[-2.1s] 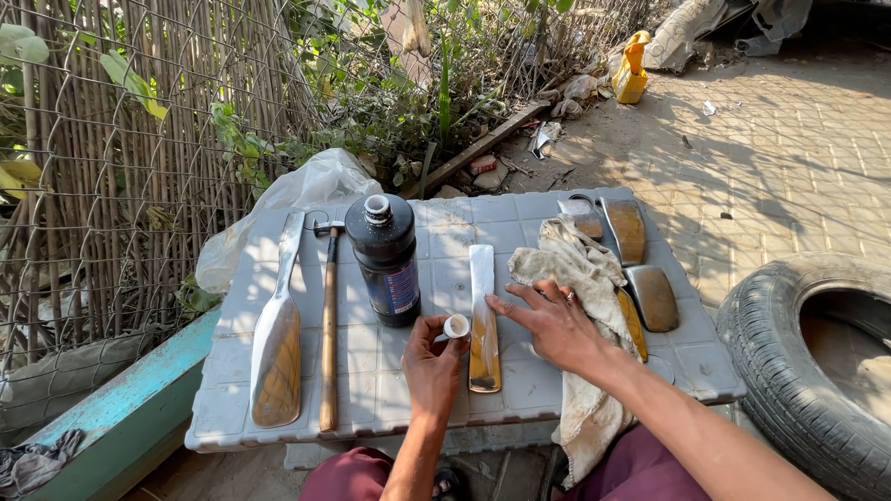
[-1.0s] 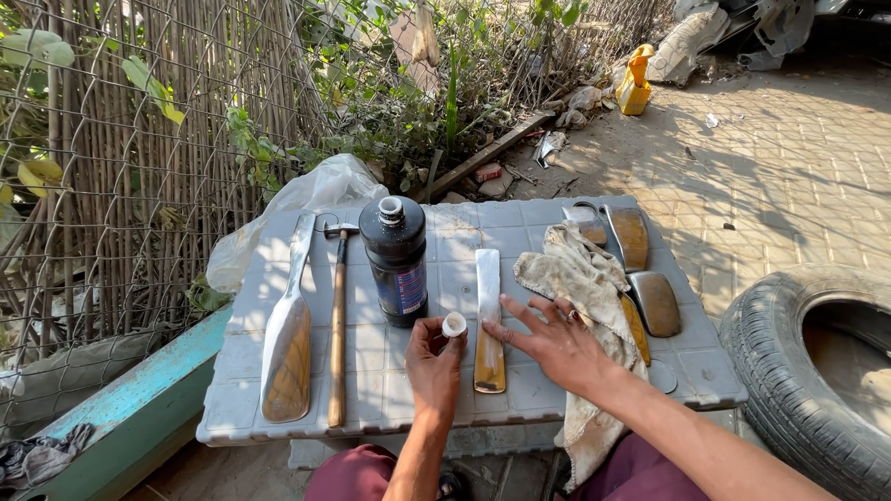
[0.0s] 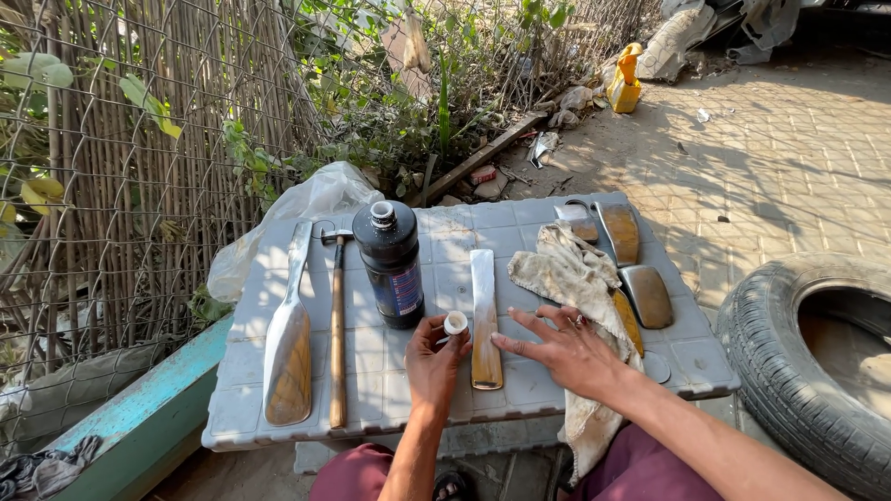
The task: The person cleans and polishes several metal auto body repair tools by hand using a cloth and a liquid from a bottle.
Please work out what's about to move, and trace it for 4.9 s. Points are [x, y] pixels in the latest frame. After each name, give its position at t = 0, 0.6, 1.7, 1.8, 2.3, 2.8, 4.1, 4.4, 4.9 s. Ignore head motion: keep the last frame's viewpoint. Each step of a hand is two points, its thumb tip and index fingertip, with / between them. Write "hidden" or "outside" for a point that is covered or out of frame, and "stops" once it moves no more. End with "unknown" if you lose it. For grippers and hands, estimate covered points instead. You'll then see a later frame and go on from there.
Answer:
right hand: [572, 342]/[497, 338] [528, 346]/[477, 349] [501, 344]/[470, 339] [502, 348]/[470, 342] [496, 350]/[468, 324] [518, 349]/[496, 338] [519, 384]/[493, 373] [524, 387]/[499, 373] [529, 395]/[499, 380]

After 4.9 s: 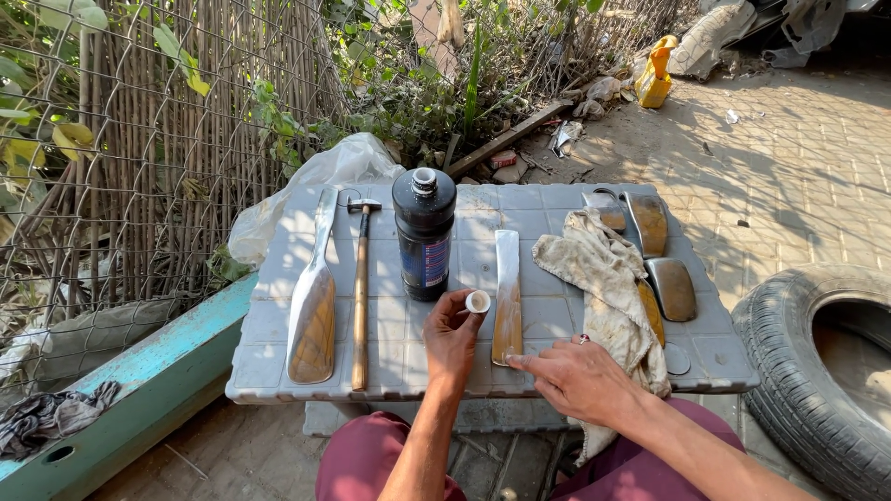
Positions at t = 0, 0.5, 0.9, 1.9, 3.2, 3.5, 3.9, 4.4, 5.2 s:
small white bottle cap: [477, 302] [477, 303] [478, 303] [478, 302] [494, 302] [493, 298] [477, 293] [443, 312] [434, 362]
left hand: [485, 309]/[478, 295] [486, 307]/[479, 296] [487, 310]/[479, 297] [489, 307]/[480, 297] [507, 311]/[490, 298] [508, 311]/[492, 293] [489, 307]/[474, 291] [455, 327]/[434, 312] [457, 291]/[382, 254]
right hand: [540, 377]/[512, 359] [535, 359]/[505, 343] [537, 358]/[506, 340] [517, 372]/[496, 342] [522, 346]/[511, 316] [494, 317]/[504, 268] [487, 304]/[489, 264] [500, 288]/[499, 255] [430, 205]/[417, 184]

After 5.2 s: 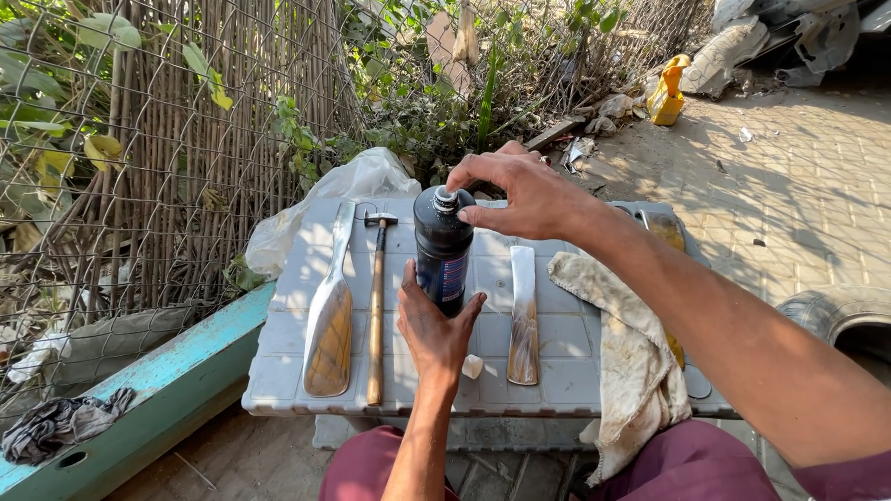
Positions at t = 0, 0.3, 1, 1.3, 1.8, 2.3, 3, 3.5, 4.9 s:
left hand: [482, 299]/[409, 261] [469, 295]/[413, 261] [460, 290]/[415, 261] [470, 302]/[433, 275] [496, 335]/[496, 323] [533, 368]/[499, 334] [538, 370]/[502, 335] [535, 369]/[503, 334] [534, 391]/[504, 340]
right hand: [462, 213]/[450, 194] [458, 213]/[451, 199] [511, 203]/[492, 182] [555, 296]/[532, 279] [560, 337]/[534, 322] [567, 331]/[541, 317] [590, 333]/[548, 323] [598, 334]/[558, 325] [551, 358]/[526, 348]

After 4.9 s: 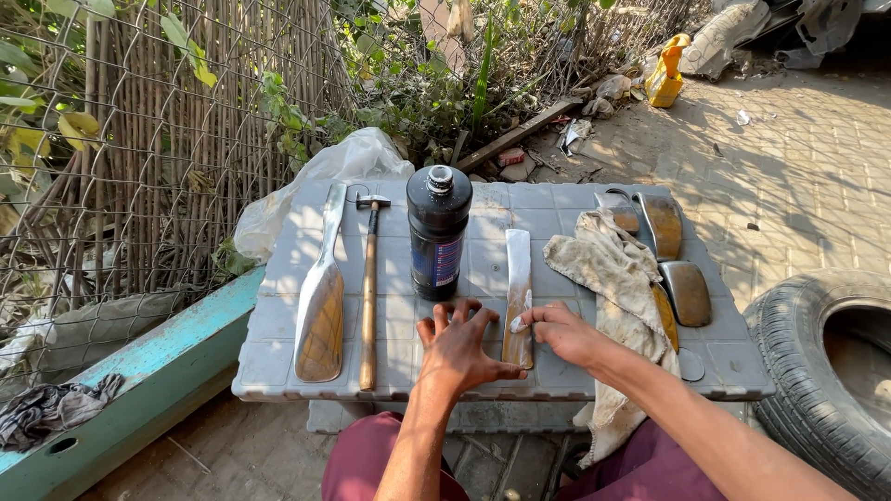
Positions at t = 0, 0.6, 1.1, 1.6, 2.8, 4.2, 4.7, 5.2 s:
left hand: [525, 373]/[495, 322] [523, 374]/[497, 321] [521, 374]/[498, 320] [524, 374]/[498, 322] [527, 378]/[492, 305] [524, 381]/[488, 291] stops
right hand: [543, 339]/[518, 330] [547, 342]/[525, 328] [561, 358]/[531, 334] [568, 327]/[535, 301] [575, 334]/[524, 342] [586, 318]/[529, 313] [568, 337]/[512, 350] [554, 313]/[511, 322]

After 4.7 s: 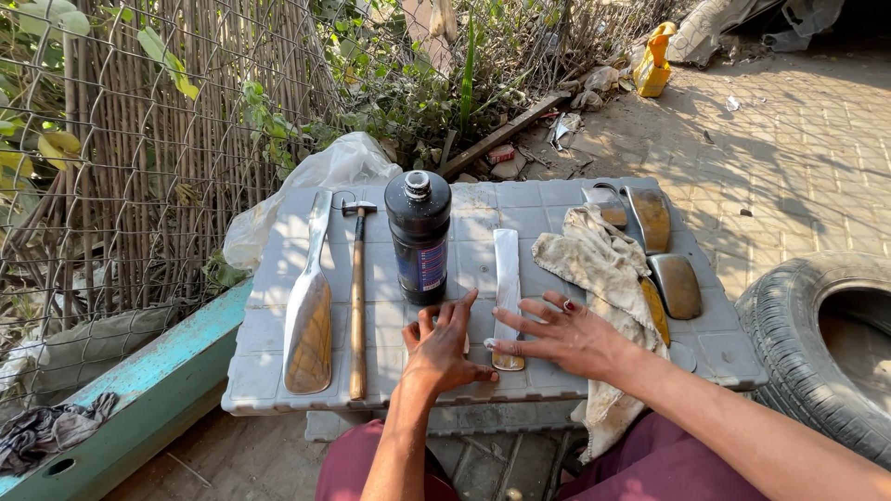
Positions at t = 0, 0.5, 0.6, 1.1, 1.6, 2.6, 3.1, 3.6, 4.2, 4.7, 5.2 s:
right hand: [552, 332]/[495, 347] [536, 309]/[494, 319] [535, 292]/[491, 299] [556, 336]/[508, 350] [554, 352]/[503, 365] [513, 346]/[512, 345] [547, 347]/[511, 349] [563, 349]/[511, 351] [562, 349]/[520, 342] [549, 346]/[528, 336] [540, 357]/[520, 334]

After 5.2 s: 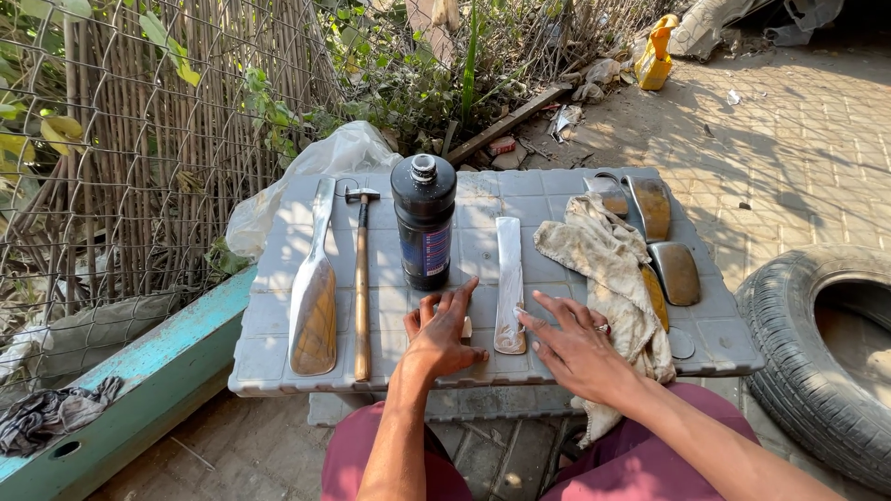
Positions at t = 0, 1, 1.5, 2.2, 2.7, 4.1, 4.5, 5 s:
stained off-white cloth: [610, 283] [610, 283] [610, 283] [611, 310] [578, 319] [562, 317] [559, 313] [587, 308]
left hand: [486, 361]/[472, 280] [485, 364]/[473, 285] [486, 364]/[474, 288] [497, 329]/[484, 271] [512, 258]/[542, 250] [484, 237]/[511, 231] [476, 236]/[503, 252] [513, 235]/[548, 222]
right hand: [541, 346]/[521, 324] [540, 361]/[523, 322] [541, 365]/[522, 322] [596, 247]/[625, 206] [579, 260]/[579, 219] [590, 301]/[561, 284] [585, 351]/[550, 317] [623, 253]/[612, 268]

